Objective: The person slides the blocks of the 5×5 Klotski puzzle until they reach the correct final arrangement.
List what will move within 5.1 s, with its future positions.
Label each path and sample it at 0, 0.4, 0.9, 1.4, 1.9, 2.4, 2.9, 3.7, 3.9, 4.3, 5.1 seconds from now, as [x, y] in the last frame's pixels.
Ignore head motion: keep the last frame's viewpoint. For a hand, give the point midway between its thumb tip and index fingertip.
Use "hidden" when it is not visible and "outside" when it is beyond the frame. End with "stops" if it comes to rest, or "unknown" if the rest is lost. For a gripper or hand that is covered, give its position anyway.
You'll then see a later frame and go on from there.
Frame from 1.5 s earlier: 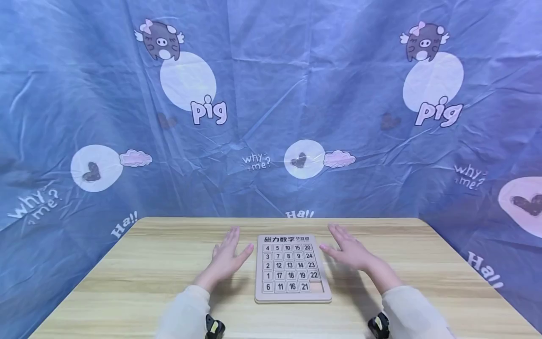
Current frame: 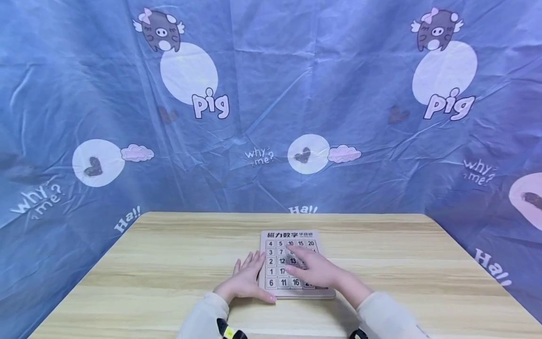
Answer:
right hand: [292, 258] [276, 283] [272, 302] [275, 305] unknown

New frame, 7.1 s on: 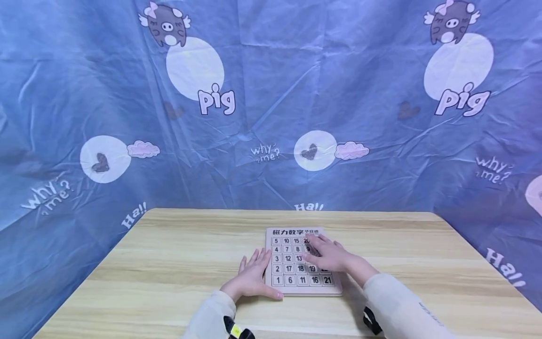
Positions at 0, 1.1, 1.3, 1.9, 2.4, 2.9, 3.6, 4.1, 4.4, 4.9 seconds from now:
number 1 tile: [278, 280] [278, 280] [278, 280] [278, 280] [278, 280] hidden hidden hidden hidden [290, 280]
number 16 tile: [315, 280] [315, 280] [315, 280] [315, 280] [315, 280] [315, 280] [322, 280] [327, 281] stops
number 21 tile: [328, 280] [326, 280] [326, 279] hidden hidden [324, 269] stops
number 22 tile: [324, 270] [324, 270] [324, 268] [322, 263] [321, 258] stops
right hand: [310, 245] [332, 306] [331, 304] unknown

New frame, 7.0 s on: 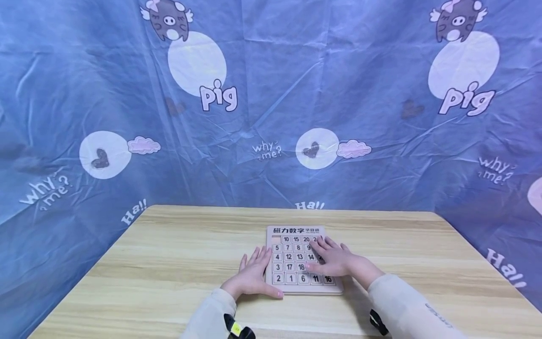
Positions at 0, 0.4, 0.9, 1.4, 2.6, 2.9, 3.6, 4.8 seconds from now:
number 16 tile: [329, 280] [329, 280] hidden hidden [325, 267] [325, 267] [324, 267] hidden

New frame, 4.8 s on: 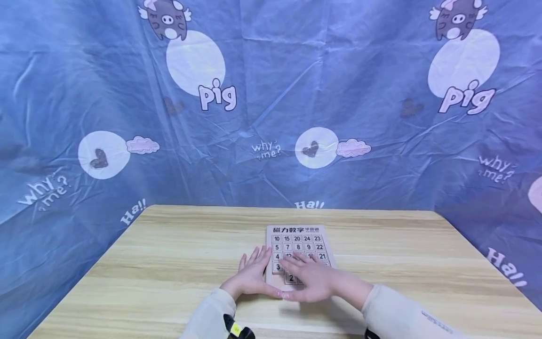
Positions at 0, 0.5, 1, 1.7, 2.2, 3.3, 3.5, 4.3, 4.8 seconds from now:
number 4 tile: [278, 256] [278, 256] [277, 258] [277, 268] stops
number 15 tile: [287, 238] [287, 238] [287, 238] [287, 238] [287, 238] [276, 239] stops
number 20 tile: [297, 238] [297, 238] [297, 238] [297, 238] [297, 238] [286, 239] stops
number 23 tile: [318, 238] [318, 238] [318, 238] [318, 238] hidden [306, 239] stops
number 24 tile: [307, 238] [307, 238] [307, 238] [307, 238] [307, 238] [296, 239] stops
right hand: [286, 279] [275, 251] [274, 253] [277, 262] [312, 247] [305, 248] [309, 247] [334, 303] [330, 294]

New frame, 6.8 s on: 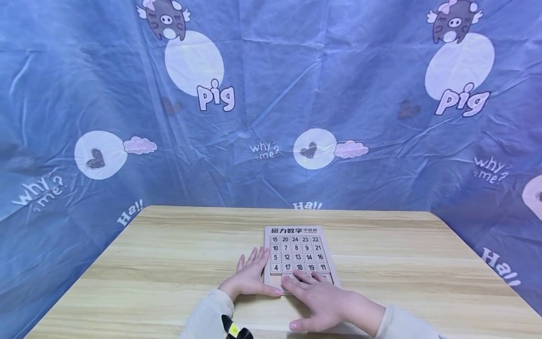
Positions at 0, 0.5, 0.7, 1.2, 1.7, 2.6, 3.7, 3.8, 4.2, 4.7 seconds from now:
right hand: [291, 306] [290, 299] [285, 278] [275, 254] [273, 255] [279, 269] [314, 252] [312, 252] [308, 253] [321, 280]

